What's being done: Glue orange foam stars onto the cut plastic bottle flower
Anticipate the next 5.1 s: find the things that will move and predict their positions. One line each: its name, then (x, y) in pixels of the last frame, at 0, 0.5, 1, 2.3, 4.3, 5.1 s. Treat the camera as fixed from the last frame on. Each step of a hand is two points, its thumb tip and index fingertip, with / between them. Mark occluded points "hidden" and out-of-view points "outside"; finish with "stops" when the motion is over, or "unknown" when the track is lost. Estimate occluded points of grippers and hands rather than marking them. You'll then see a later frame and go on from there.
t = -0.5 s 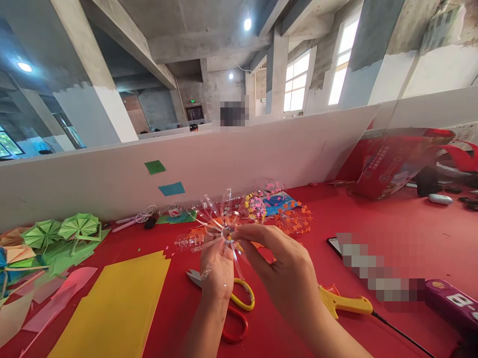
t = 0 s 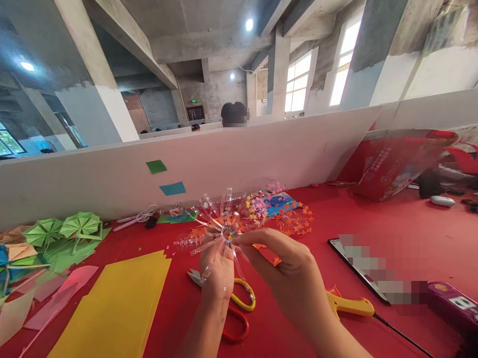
left hand: (224, 235)/(220, 225) (225, 236)/(222, 230) (226, 236)/(221, 228) (228, 238)/(222, 229) (235, 241)/(220, 233) (233, 243)/(225, 234)
right hand: (247, 245)/(237, 249) (248, 244)/(239, 251) (250, 243)/(242, 242) (263, 233)/(257, 231) (258, 243)/(245, 235) (300, 224)/(291, 222)

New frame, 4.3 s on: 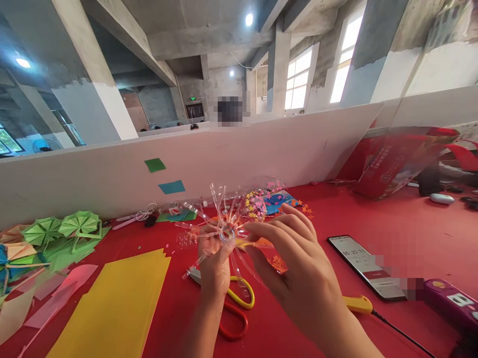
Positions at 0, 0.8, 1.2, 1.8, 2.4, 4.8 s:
clear cut plastic bottle flower: (227, 232) (232, 235) (224, 264) (222, 255) (238, 232) (228, 229)
left hand: (234, 239)/(219, 231) (232, 242)/(224, 232) (222, 273)/(218, 258) (217, 259)/(216, 250) (234, 229)/(229, 214) (228, 226)/(226, 231)
right hand: (257, 242)/(244, 233) (300, 223)/(291, 221) (269, 247)/(262, 254) (261, 240)/(253, 251) (261, 231)/(260, 242) (237, 233)/(236, 241)

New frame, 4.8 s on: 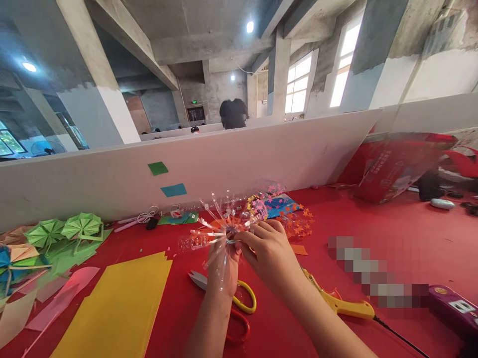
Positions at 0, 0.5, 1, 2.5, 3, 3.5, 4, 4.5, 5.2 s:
left hand: (230, 230)/(228, 234) (223, 227)/(224, 229) (223, 229)/(223, 223) (226, 226)/(228, 221) (236, 227)/(235, 231) (226, 228)/(227, 225) (225, 229)/(227, 222) (226, 229)/(230, 224) (228, 225)/(231, 223)
right hand: (239, 237)/(239, 245) (250, 241)/(241, 241) (249, 247)/(241, 248) (253, 244)/(245, 247) (254, 240)/(250, 253) (256, 243)/(246, 238) (267, 242)/(256, 239) (251, 243)/(245, 244) (253, 247)/(246, 248)

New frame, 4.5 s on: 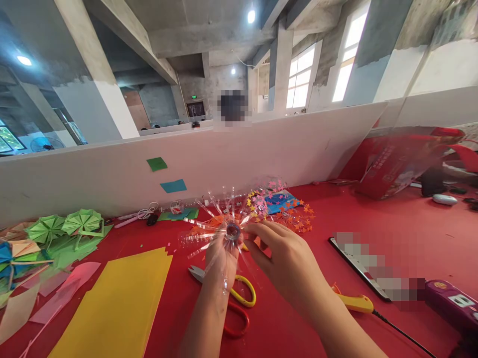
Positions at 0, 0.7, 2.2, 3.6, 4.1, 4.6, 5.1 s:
clear cut plastic bottle flower: (232, 232) (230, 231) (199, 265) (235, 283) stops
scissors with yellow and red handles: (229, 295) (229, 295) (218, 280) (216, 254) stops
yellow hot glue gun: (346, 300) (346, 300) (346, 300) (346, 300) (346, 300) (348, 319) (339, 308)
left hand: (226, 225)/(229, 220) (227, 220)/(230, 219) (197, 263)/(198, 262) (213, 275)/(221, 290) (214, 295)/(215, 305) (193, 280)/(187, 287) outside
right hand: (251, 238)/(245, 239) (253, 243)/(246, 244) (238, 294)/(228, 279) (253, 267)/(253, 262) (268, 267)/(265, 273) (309, 264)/(302, 266) (332, 298)/(316, 283)

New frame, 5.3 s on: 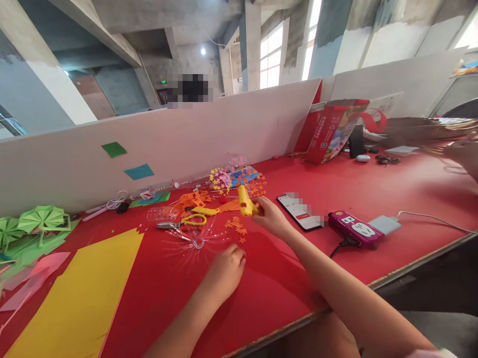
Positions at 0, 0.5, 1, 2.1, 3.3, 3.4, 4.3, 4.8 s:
yellow hot glue gun: (247, 205) (243, 210) (254, 205) (221, 264) (220, 249) stops
small orange foam star: (242, 240) hidden hidden hidden (177, 238) stops
left hand: (242, 259)/(248, 262) (243, 245)/(249, 248) (245, 252)/(249, 254) (208, 261)/(210, 274) (176, 241)/(178, 252) stops
right hand: (256, 218)/(249, 208) (251, 223)/(244, 213) (251, 217)/(252, 213) (207, 267)/(212, 265) (202, 258)/(205, 258) (201, 257)/(204, 258) (203, 257)/(200, 253) (204, 257)/(204, 258)

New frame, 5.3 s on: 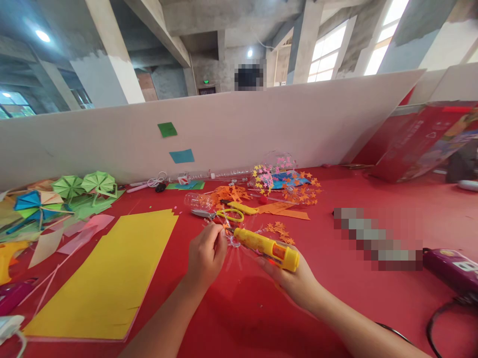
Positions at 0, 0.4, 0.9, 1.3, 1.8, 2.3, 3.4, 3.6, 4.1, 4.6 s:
yellow hot glue gun: (272, 253) (263, 269) (240, 300) (244, 299) stops
small orange foam star: (226, 226) (210, 220) (228, 232) (241, 245) (251, 215) (239, 223) (241, 227) stops
left hand: (222, 232)/(226, 239) (206, 221)/(210, 234) (226, 232)/(226, 245) (239, 243)/(236, 257) (232, 225)/(234, 220) (235, 226)/(237, 224) (234, 232)/(241, 229) (235, 234)/(241, 230) (238, 227)/(240, 230) (240, 227)/(241, 232)
right hand: (254, 258)/(260, 265) (248, 280)/(258, 283) (258, 310)/(245, 296) (249, 248)/(243, 249) (252, 217)/(257, 220) (243, 225)/(244, 229) (246, 232)/(241, 234) (245, 230)/(241, 233) (248, 226)/(242, 227) (248, 226)/(242, 227)

